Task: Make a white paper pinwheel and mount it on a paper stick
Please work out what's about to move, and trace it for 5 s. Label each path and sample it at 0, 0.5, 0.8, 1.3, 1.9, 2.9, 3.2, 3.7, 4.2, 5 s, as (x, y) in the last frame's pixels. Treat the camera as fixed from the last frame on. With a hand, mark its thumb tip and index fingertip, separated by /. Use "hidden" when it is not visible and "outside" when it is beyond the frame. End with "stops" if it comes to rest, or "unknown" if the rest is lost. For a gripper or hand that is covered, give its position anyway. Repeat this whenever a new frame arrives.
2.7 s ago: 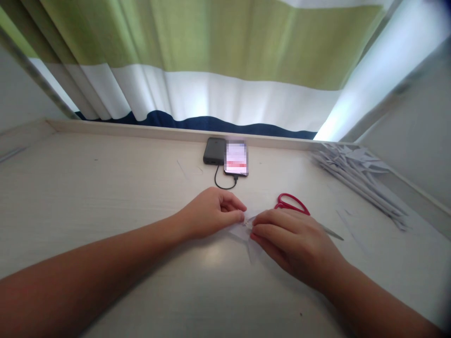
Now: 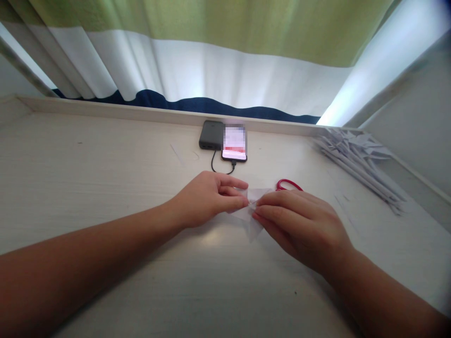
white paper pinwheel: (252, 206) (253, 202) (254, 200) (256, 197) (255, 194) (254, 199) (251, 204) (252, 206) (247, 212) (238, 225)
left hand: (250, 202)/(250, 189) (250, 197)/(251, 194) (251, 198)/(253, 197) (256, 207)/(254, 194) (253, 206)/(252, 195) (249, 206)/(249, 203) (248, 207)/(250, 207) (249, 210)/(252, 209) (244, 200)/(248, 202) (236, 219)/(243, 218)
right hand: (263, 218)/(259, 217) (265, 215)/(260, 214) (267, 214)/(261, 212) (267, 214)/(262, 207) (267, 210)/(262, 202) (261, 214)/(258, 213) (260, 217)/(254, 214) (260, 219)/(253, 213) (259, 219)/(254, 215) (253, 239)/(248, 235)

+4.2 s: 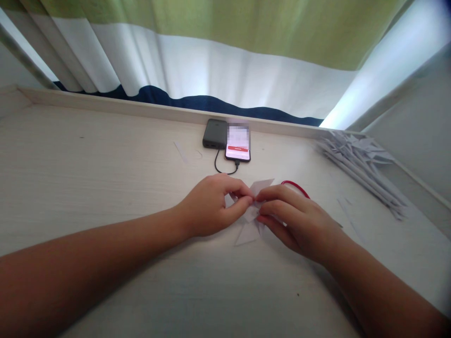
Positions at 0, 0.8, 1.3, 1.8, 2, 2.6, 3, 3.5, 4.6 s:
white paper pinwheel: (252, 212) (242, 225) (243, 222) (248, 212) (249, 207) (252, 201) (252, 200) (254, 201) (256, 198)
left hand: (250, 200)/(253, 202) (241, 219)/(248, 218) (240, 217)/(245, 213) (240, 211)/(245, 185) (239, 209)/(247, 196) (246, 202)/(250, 203) (245, 201)/(249, 204) (248, 201)/(248, 207) (250, 193)/(253, 202)
right hand: (265, 219)/(259, 216) (258, 239)/(253, 235) (255, 234)/(252, 232) (260, 217)/(258, 216) (263, 212)/(262, 211) (267, 208)/(264, 207) (269, 206)/(266, 206) (268, 208)/(265, 208) (271, 206)/(269, 203)

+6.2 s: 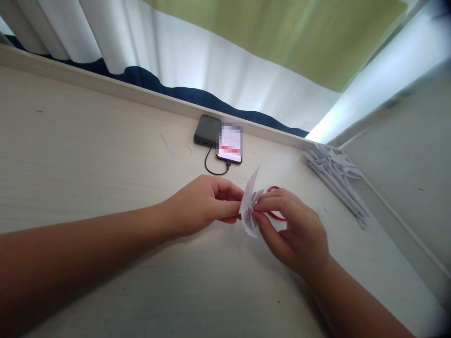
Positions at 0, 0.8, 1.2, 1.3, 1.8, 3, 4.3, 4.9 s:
white paper pinwheel: (249, 206) (247, 210) (247, 206) (248, 206) (249, 212) (262, 206) (257, 207) (253, 203)
left hand: (247, 214)/(255, 204) (247, 218)/(248, 215) (247, 214)/(251, 207) (248, 216)/(253, 208) (250, 224)/(254, 213) (247, 211)/(261, 202) (250, 208)/(257, 200) (257, 238)/(260, 201)
right hand: (258, 219)/(254, 213) (255, 219)/(254, 217) (257, 218)/(249, 212) (258, 217)/(252, 212) (258, 219)/(256, 218) (252, 217)/(251, 210) (258, 212)/(257, 211) (263, 210)/(256, 206)

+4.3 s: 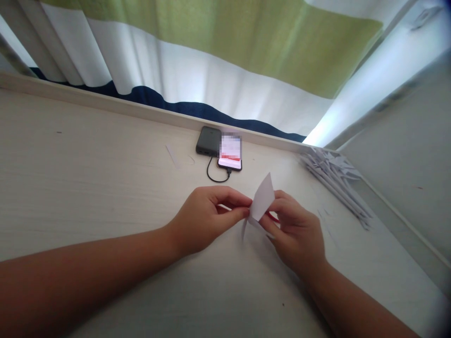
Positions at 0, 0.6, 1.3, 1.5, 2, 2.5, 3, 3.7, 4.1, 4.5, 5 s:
white paper pinwheel: (256, 212) (252, 209) (252, 210) (253, 210) (253, 209) (245, 217) (248, 224) (247, 229) (247, 230) (246, 232) (248, 226)
left hand: (250, 213)/(256, 205) (258, 241)/(260, 206) (253, 215)/(256, 213) (255, 215)/(257, 217) (254, 203)/(256, 216) (254, 202)/(247, 211) (254, 210)/(239, 228) (254, 213)/(245, 226) (255, 218)/(249, 225) (254, 217)/(248, 220) (255, 222)/(250, 218)
right hand: (258, 217)/(257, 216) (262, 215)/(256, 211) (262, 216)/(257, 213) (265, 214)/(258, 214) (265, 213)/(261, 215) (253, 227)/(249, 216) (263, 201)/(260, 203) (257, 204)/(256, 222) (256, 207)/(255, 222) (254, 213)/(251, 219) (260, 205)/(257, 216)

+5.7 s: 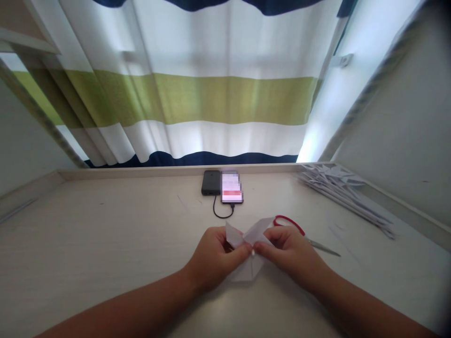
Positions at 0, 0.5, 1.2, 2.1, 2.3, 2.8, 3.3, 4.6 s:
white paper pinwheel: (251, 252) (251, 252) (247, 238) (250, 229) (253, 229) (252, 233) (255, 229) (255, 241)
left hand: (253, 246)/(249, 252) (253, 248)/(245, 256) (246, 236)/(242, 244) (247, 233)/(246, 235) (248, 236)/(243, 242) (252, 244)/(250, 242) (250, 239)/(242, 247) (249, 238)/(240, 241)
right hand: (253, 245)/(253, 253) (253, 246)/(255, 255) (258, 247)/(261, 235) (256, 241)/(263, 256) (258, 240)/(260, 252) (257, 240)/(247, 236) (263, 229)/(254, 236) (254, 249)/(251, 237)

